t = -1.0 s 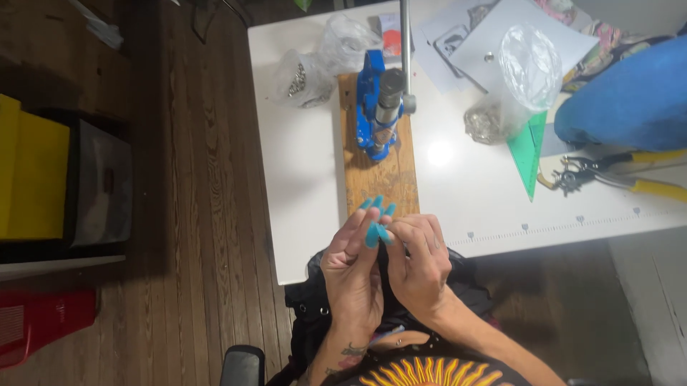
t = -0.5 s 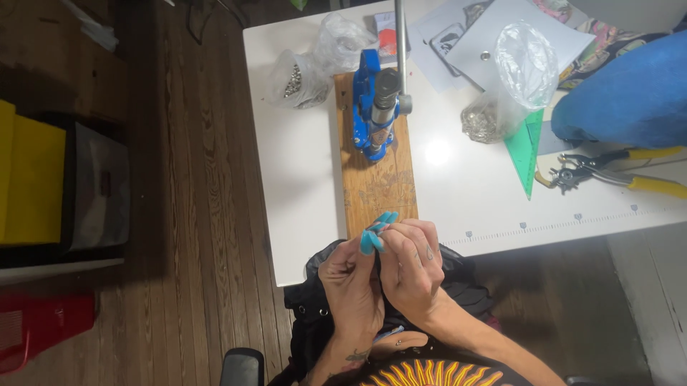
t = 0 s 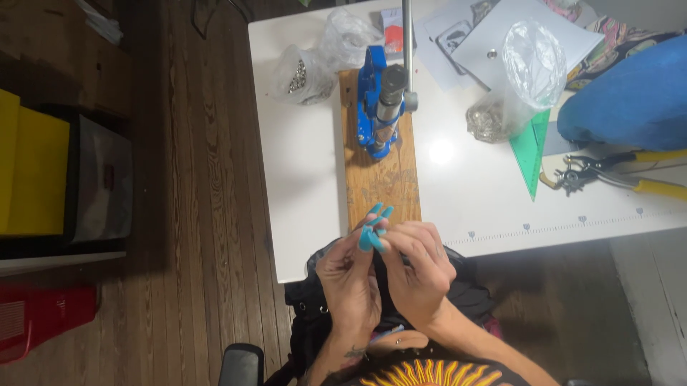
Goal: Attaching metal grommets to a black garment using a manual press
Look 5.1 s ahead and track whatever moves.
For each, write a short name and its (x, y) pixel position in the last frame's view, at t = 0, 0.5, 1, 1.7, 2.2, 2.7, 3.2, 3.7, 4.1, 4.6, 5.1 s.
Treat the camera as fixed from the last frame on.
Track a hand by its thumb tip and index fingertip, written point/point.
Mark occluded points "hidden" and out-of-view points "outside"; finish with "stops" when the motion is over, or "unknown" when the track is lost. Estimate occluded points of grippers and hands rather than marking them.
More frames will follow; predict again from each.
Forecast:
black garment: (386, 297) (383, 290) (382, 274) (388, 266) (391, 252) (387, 230) (382, 226) (382, 230) (385, 234) (381, 238) (377, 240)
left hand: (372, 241)/(371, 228) (370, 233)/(368, 218) (336, 214)/(367, 189) (346, 182)/(351, 197) (343, 157)/(348, 174) (338, 134)/(347, 148) (333, 129)/(344, 142) (331, 133)/(342, 143) (332, 135)/(341, 146) (348, 137)/(346, 124) (371, 153)/(369, 130)
right hand: (381, 239)/(382, 237) (385, 229)/(383, 225) (398, 215)/(388, 223) (394, 183)/(390, 196) (392, 177)/(393, 192) (412, 126)/(406, 146) (398, 109)/(391, 129) (396, 111)/(389, 132) (398, 118)/(394, 139) (390, 124)/(397, 146) (387, 123)/(394, 144)

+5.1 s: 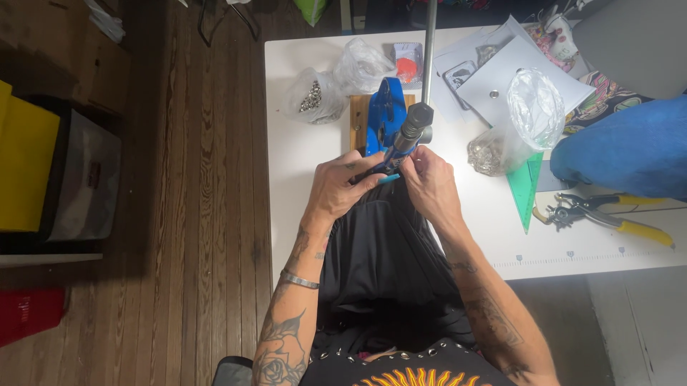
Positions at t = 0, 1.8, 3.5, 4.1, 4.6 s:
black garment: (384, 261) (383, 267) (382, 260) (395, 272) (402, 265)
metal lever of the blue grommet press: (429, 54) (465, 87) (442, 40) (426, 45) (426, 45)
left hand: (384, 176)/(384, 154) (385, 171)/(387, 167) (383, 175)/(385, 165) (375, 200)/(351, 197) (372, 189)/(362, 195)
right hand: (401, 149)/(405, 169) outside outside (421, 185)/(421, 186) (419, 150)/(409, 165)

